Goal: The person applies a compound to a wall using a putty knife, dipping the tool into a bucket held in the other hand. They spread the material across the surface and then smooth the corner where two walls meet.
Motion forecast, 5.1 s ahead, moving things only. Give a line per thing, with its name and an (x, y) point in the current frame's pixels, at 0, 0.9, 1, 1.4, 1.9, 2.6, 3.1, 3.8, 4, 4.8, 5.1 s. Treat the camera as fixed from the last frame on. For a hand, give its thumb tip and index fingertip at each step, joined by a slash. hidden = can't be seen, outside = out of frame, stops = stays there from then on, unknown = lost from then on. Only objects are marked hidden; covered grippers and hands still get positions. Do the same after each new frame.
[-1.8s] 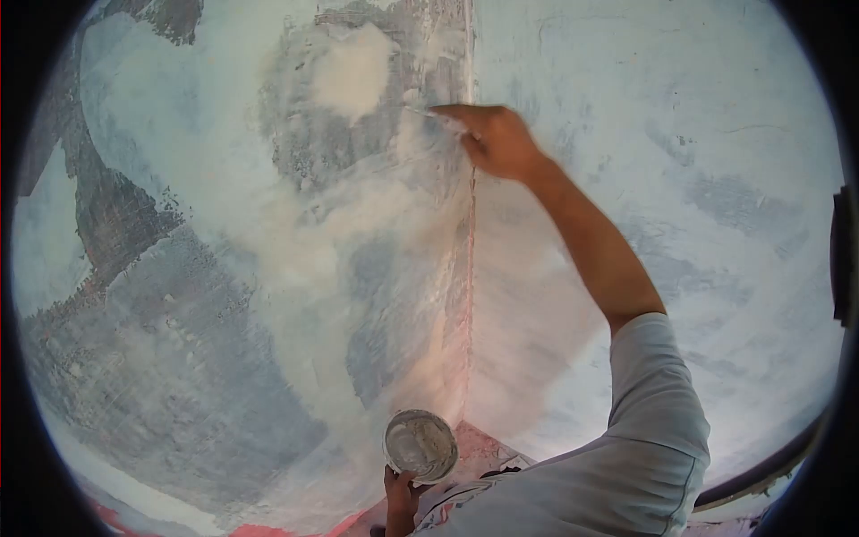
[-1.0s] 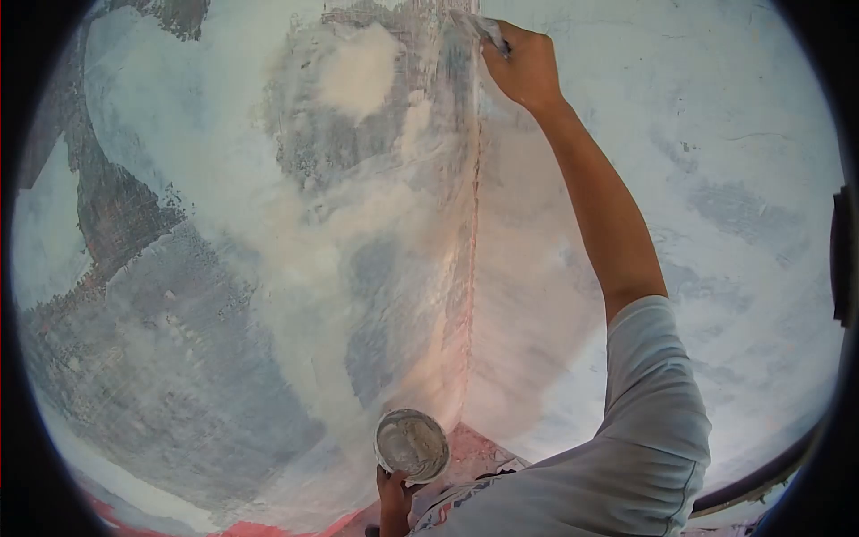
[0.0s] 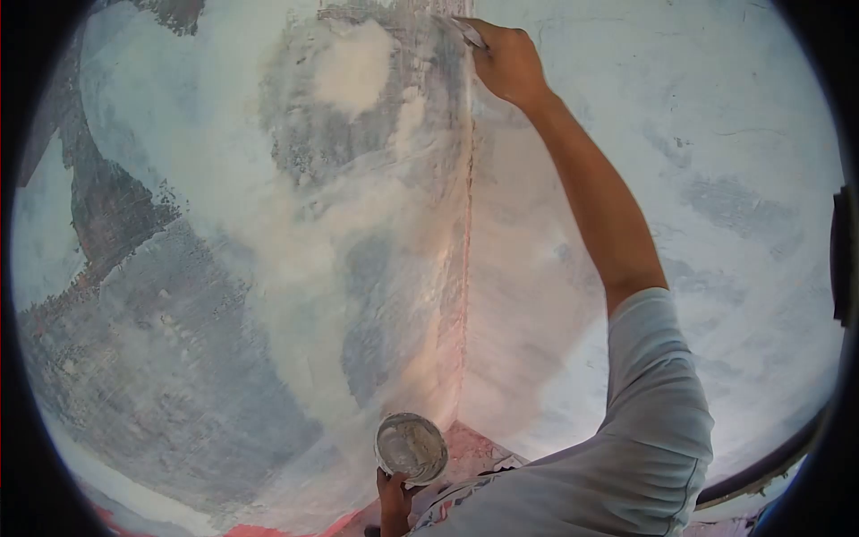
putty knife: (468, 32) (484, 10) (474, 15) (444, 132) (410, 220) (440, 142) (444, 218) (269, 38) (247, 194) (335, 303) (355, 324)
right hand: (475, 60)/(453, 36) (452, 20)/(457, 16) (470, 26)/(471, 21) (466, 149)/(431, 122) (440, 216)/(406, 206) (477, 158)/(446, 139) (472, 232)/(447, 210) (309, 74)/(302, 41) (294, 185)/(255, 160) (432, 61)/(422, 38) (381, 312)/(358, 306)

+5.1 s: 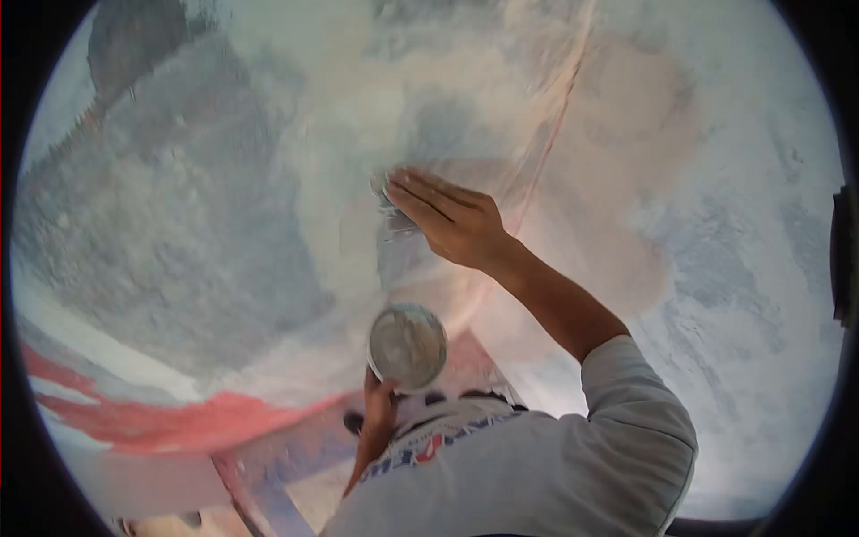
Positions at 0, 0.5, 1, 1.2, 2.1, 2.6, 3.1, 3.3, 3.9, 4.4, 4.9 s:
small bucket of wall compound: (407, 348) (392, 347) (390, 349) (389, 350) (394, 352) (392, 347) hidden hidden hidden (382, 338) (374, 340)
putty knife: (392, 201) (429, 330) (417, 336) (424, 340) (426, 349) (428, 365) (601, 11) outside outside hidden outside
left hand: (396, 383)/(383, 353) (393, 390)/(372, 361) stops
right hand: (426, 197)/(400, 182) (433, 333)/(442, 327) (427, 339)/(428, 327) (433, 346)/(435, 337) (431, 354)/(434, 346) (434, 369)/(434, 366) (581, 11)/(579, 7) outside outside unknown

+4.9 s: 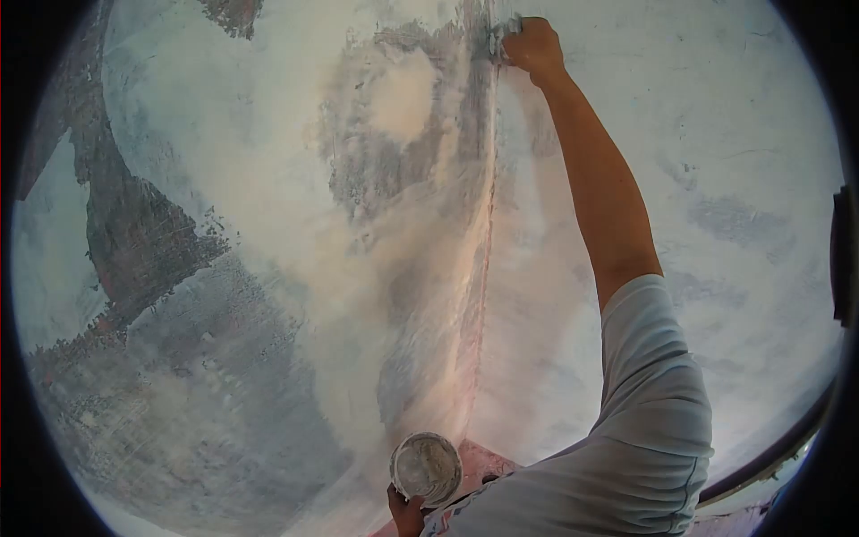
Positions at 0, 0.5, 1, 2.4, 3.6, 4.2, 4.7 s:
putty knife: (505, 38) (511, 33) (514, 22) (384, 18) (511, 8) outside (487, 42)
right hand: (507, 45)/(511, 45) (515, 36)/(516, 38) (513, 38)/(516, 42) (465, 5)/(469, 1) (508, 19)/(503, 25) outside (491, 48)/(493, 53)

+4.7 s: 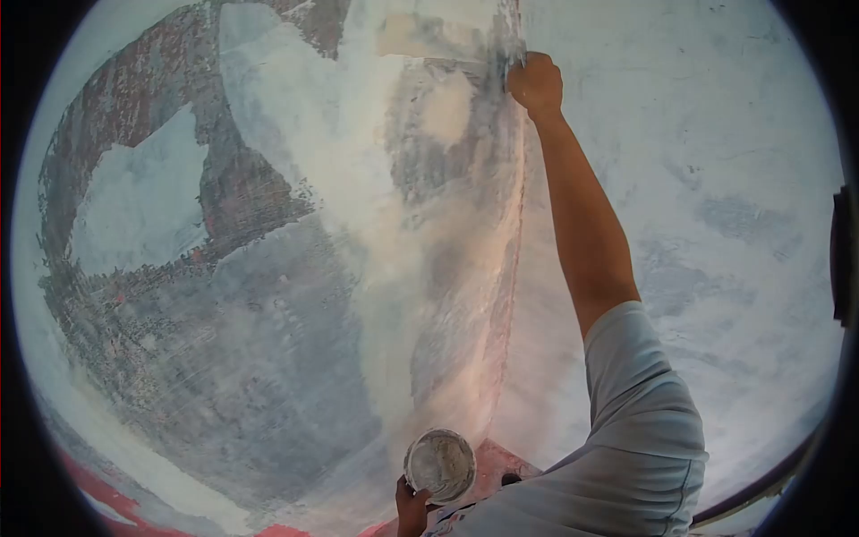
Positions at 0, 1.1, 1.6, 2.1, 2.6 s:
putty knife: (511, 63) (404, 123) (422, 75) (487, 70) (539, 69)
right hand: (515, 69)/(517, 72) (425, 138)/(409, 118) (424, 96)/(426, 76) (490, 75)/(496, 73) (539, 71)/(532, 74)

